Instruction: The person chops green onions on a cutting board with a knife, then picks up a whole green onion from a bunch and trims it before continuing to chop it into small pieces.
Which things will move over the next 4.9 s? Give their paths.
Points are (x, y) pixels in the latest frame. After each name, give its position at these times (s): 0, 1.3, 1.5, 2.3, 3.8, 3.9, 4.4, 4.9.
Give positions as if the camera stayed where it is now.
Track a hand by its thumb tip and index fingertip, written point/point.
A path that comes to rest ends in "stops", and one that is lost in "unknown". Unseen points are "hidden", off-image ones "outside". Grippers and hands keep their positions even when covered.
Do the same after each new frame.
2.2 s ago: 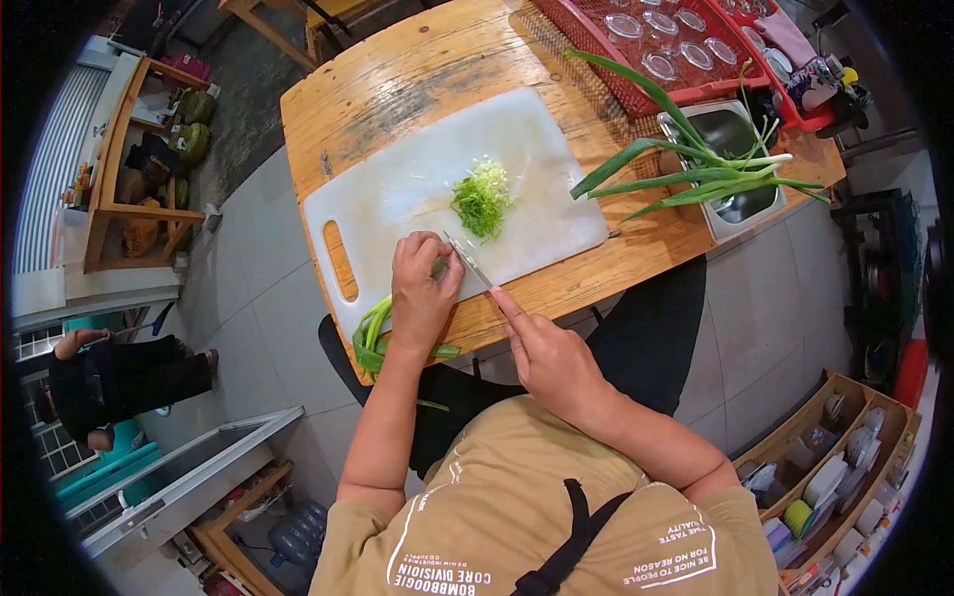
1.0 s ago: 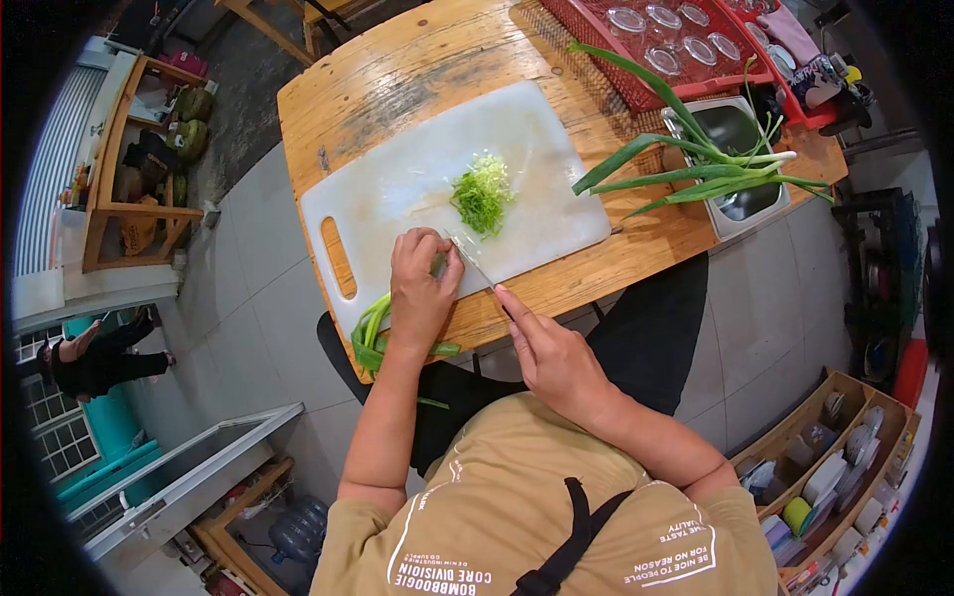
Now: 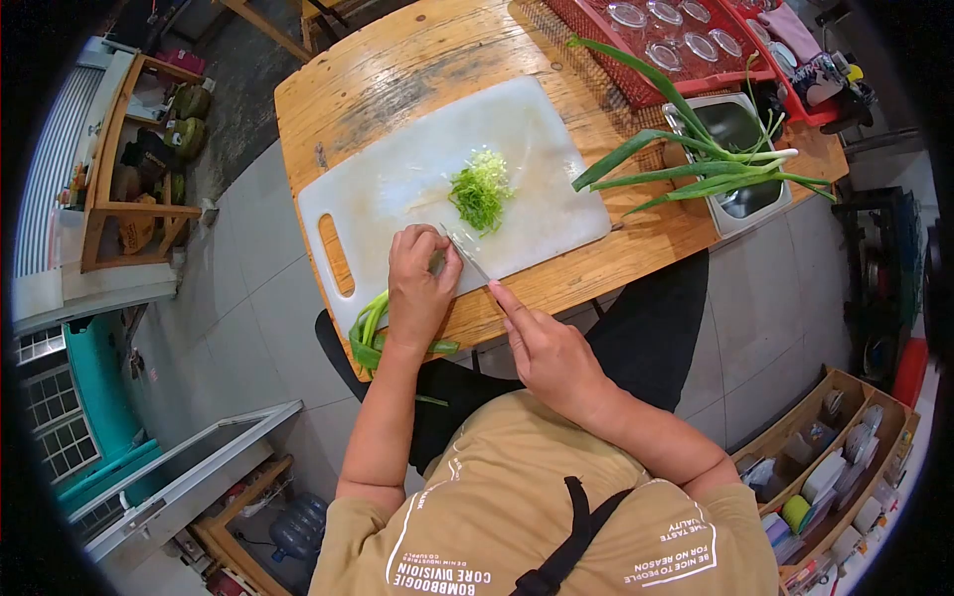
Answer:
right hand: (507, 328)/(495, 274) (516, 326)/(494, 274) (518, 323)/(505, 270) (506, 322)/(490, 273) (522, 334)/(504, 285) (524, 338)/(507, 287) (521, 329)/(510, 277) (515, 335)/(505, 283)

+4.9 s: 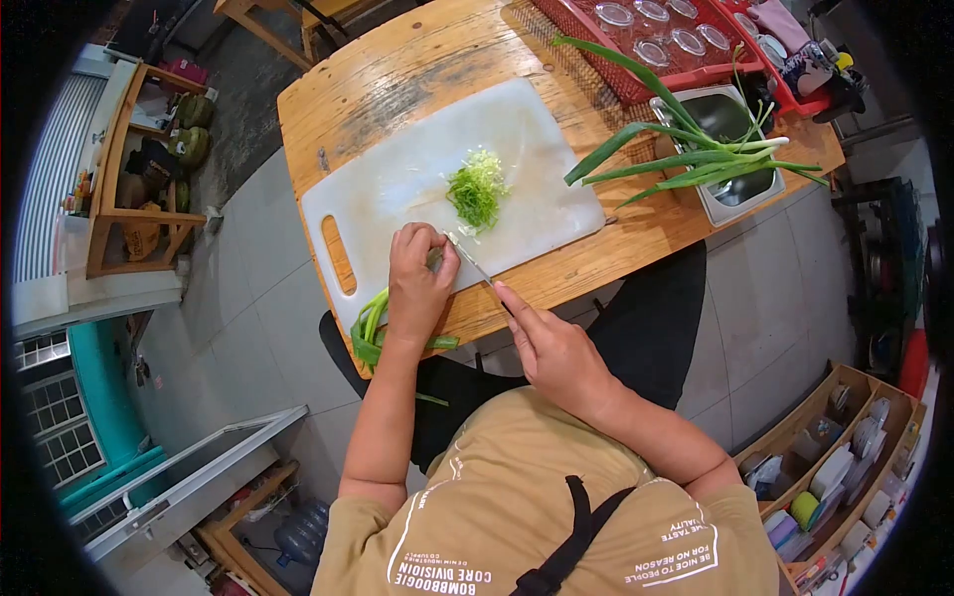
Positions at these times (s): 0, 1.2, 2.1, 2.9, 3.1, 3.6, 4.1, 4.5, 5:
small kitchen knife with black handle: (483, 274) (478, 269) (479, 265) (481, 265) (490, 266) (491, 269) (498, 260) (500, 256) (512, 270)
left hand: (447, 244)/(438, 242) (448, 245)/(439, 242) (447, 243)/(437, 240) (450, 244)/(440, 241) (448, 243)/(438, 240) (448, 244)/(443, 234) (445, 244)/(449, 223) (450, 264)/(481, 235) (450, 262)/(474, 232)
right hand: (512, 328)/(501, 275) (505, 326)/(493, 272) (509, 319)/(493, 271) (513, 324)/(494, 271) (519, 321)/(508, 269) (521, 310)/(509, 273) (524, 313)/(508, 266) (525, 310)/(502, 267) (541, 328)/(520, 279)

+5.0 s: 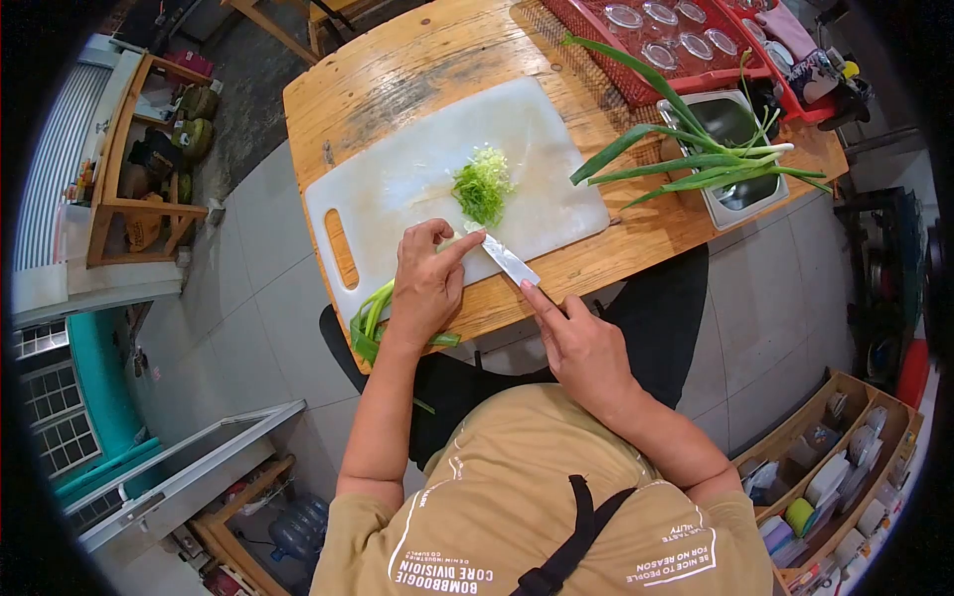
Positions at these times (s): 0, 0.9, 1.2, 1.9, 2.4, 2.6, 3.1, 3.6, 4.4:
left hand: (453, 259)/(479, 229) (456, 249)/(466, 228) (459, 253)/(466, 230) (457, 250)/(464, 229) (458, 249)/(464, 231) (460, 250)/(467, 232) (458, 251)/(464, 233) (460, 249)/(460, 233) (459, 243)/(452, 229)
right hand: (543, 327)/(523, 277) (545, 313)/(533, 269) (538, 306)/(527, 263) (528, 309)/(517, 260) (532, 309)/(520, 262) (540, 307)/(527, 265) (531, 302)/(518, 264) (535, 315)/(523, 264) (539, 314)/(529, 270)

